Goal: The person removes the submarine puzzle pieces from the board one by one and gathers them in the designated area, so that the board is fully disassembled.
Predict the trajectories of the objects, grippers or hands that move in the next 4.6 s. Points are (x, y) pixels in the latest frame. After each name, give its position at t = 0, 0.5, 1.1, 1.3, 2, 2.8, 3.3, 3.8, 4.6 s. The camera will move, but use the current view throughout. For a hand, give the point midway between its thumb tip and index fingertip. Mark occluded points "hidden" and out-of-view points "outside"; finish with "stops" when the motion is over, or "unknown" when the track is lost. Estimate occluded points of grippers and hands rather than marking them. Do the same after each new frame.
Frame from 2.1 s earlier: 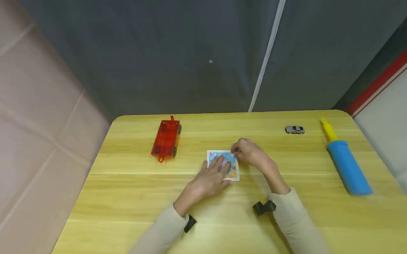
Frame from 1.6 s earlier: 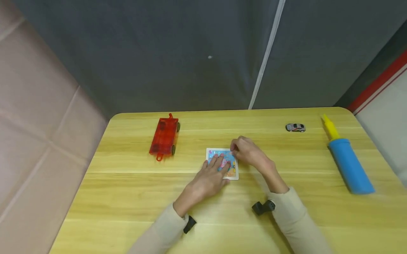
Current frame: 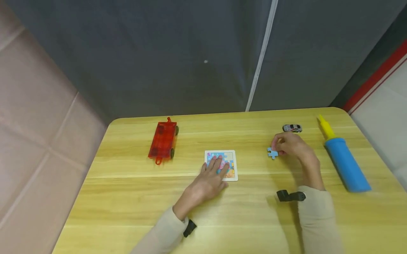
blue edge puzzle piece: (221, 155) (221, 155) (221, 155) (221, 155) (221, 155) (220, 155) (220, 154) (240, 150) (261, 150)
right hand: (276, 149) (281, 148) (283, 149) (273, 148) (228, 156) (227, 155) (223, 153) (244, 147) (266, 149)

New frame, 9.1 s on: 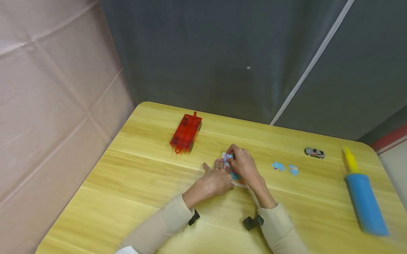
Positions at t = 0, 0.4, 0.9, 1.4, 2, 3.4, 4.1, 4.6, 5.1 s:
blue and pink corner puzzle piece: (228, 157) (233, 157) (257, 159) (263, 162) (263, 164) hidden hidden hidden (264, 162)
pink and blue edge puzzle piece with dark spot: hidden hidden (244, 171) (244, 171) (244, 171) (244, 171) (246, 171) (250, 170) (278, 176)
left hand: (232, 177) (232, 178) (232, 178) (231, 178) (231, 176) (242, 184) (241, 182) stops
right hand: (228, 158) (233, 156) (258, 156) (264, 161) (266, 163) (248, 173) (250, 170) (255, 169) (286, 176)

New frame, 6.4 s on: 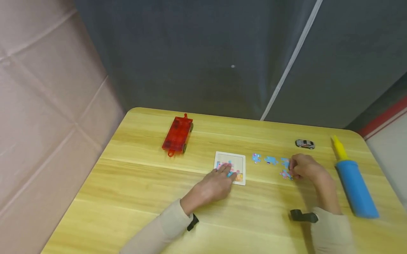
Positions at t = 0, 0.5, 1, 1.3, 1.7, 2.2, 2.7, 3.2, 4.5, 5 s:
left hand: (235, 179) (235, 179) (230, 178) (227, 179) stops
right hand: (295, 173) (297, 173) (280, 168) (240, 164) (233, 163) (233, 166) (235, 165) (236, 165) (236, 164) (232, 164)

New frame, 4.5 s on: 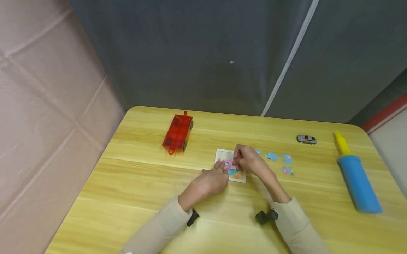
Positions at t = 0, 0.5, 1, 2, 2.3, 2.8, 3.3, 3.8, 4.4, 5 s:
pink centre puzzle piece: (231, 165) (231, 165) (237, 162) (266, 165) (273, 167) stops
left hand: (226, 175) (228, 175) (227, 175) (227, 175) (226, 175) (227, 174) (227, 174) (220, 160) stops
right hand: (236, 161) (232, 162) (239, 159) (271, 163) (279, 166) (280, 170) unknown

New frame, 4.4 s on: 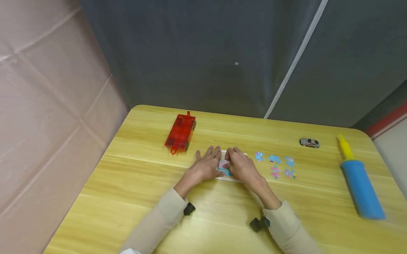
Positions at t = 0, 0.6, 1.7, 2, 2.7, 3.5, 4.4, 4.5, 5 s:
pink and blue edge puzzle piece: (224, 164) (224, 164) (255, 168) (263, 171) (259, 170) (257, 170) hidden hidden hidden
left hand: (223, 163) (223, 163) (223, 163) (223, 163) (222, 162) (229, 169) (236, 187) stops
right hand: (226, 165) (228, 163) (258, 167) (265, 170) (262, 169) (265, 168) (240, 173) stops

